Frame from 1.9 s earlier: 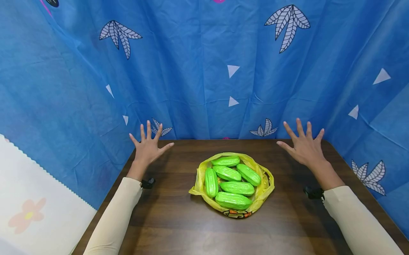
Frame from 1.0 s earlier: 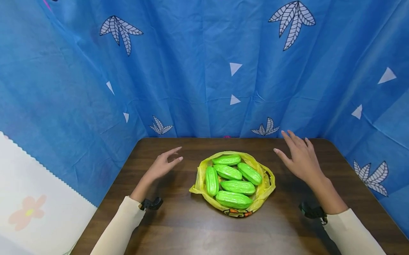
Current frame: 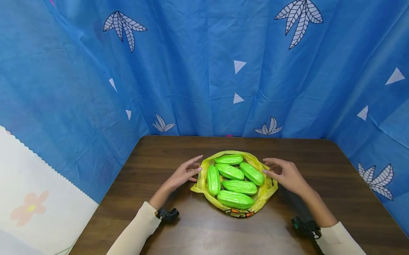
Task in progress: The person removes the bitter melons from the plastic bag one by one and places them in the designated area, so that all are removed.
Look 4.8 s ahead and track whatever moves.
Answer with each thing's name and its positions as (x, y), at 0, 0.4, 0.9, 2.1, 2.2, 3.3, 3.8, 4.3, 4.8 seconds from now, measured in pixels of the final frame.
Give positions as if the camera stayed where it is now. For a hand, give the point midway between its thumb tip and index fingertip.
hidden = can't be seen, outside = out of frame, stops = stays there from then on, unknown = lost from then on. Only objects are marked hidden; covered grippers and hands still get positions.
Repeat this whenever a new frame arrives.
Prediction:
left hand: (201, 163) (203, 167) (205, 169) (207, 173) stops
right hand: (264, 167) (262, 170) (258, 172) (255, 177) (255, 177) (257, 176) (260, 173) (263, 170) (264, 169)

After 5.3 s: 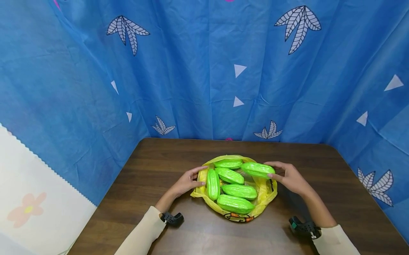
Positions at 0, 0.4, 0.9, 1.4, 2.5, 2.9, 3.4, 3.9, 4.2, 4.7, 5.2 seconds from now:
green bitter melon: (258, 170) (260, 168) (264, 163) (272, 159) (282, 159) (284, 161) (288, 164) stops
right hand: (267, 170) (270, 168) (276, 164) (284, 160) (294, 161) (297, 163) (300, 165) (300, 166) (299, 166) (299, 165) (302, 163)

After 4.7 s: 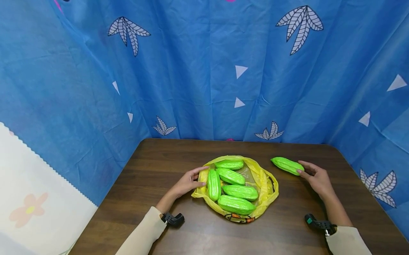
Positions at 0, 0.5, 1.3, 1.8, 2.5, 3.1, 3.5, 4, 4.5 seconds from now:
right hand: (301, 166) (303, 163) (299, 158) (288, 157) (267, 166) (255, 180) (254, 185) (254, 189) (251, 191)

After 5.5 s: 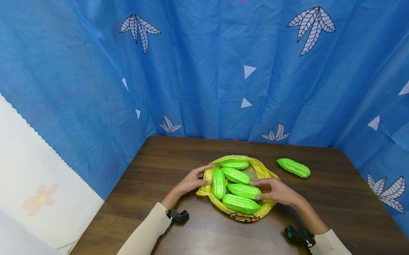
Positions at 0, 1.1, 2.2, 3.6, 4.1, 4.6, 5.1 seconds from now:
green bitter melon: (244, 191) (253, 182) (278, 173) (293, 176) (295, 177) stops
right hand: (254, 193) (263, 186) (289, 180) (305, 181) (308, 182) stops

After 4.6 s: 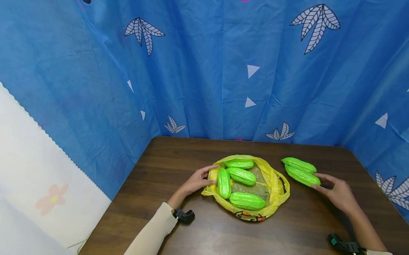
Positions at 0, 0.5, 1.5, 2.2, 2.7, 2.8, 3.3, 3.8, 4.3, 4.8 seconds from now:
right hand: (315, 182) (315, 181) (312, 178) (282, 184) (261, 195) (259, 196) (251, 202) stops

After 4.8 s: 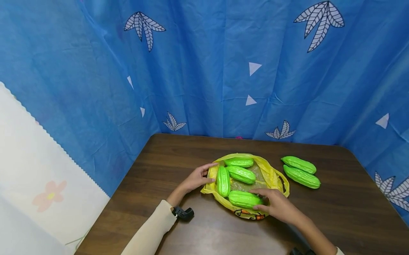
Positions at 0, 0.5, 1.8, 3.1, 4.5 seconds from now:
green bitter melon: (246, 200) (245, 199) (267, 176) (298, 161) (322, 160)
right hand: (251, 201) (251, 201) (275, 180) (309, 164) (332, 163)

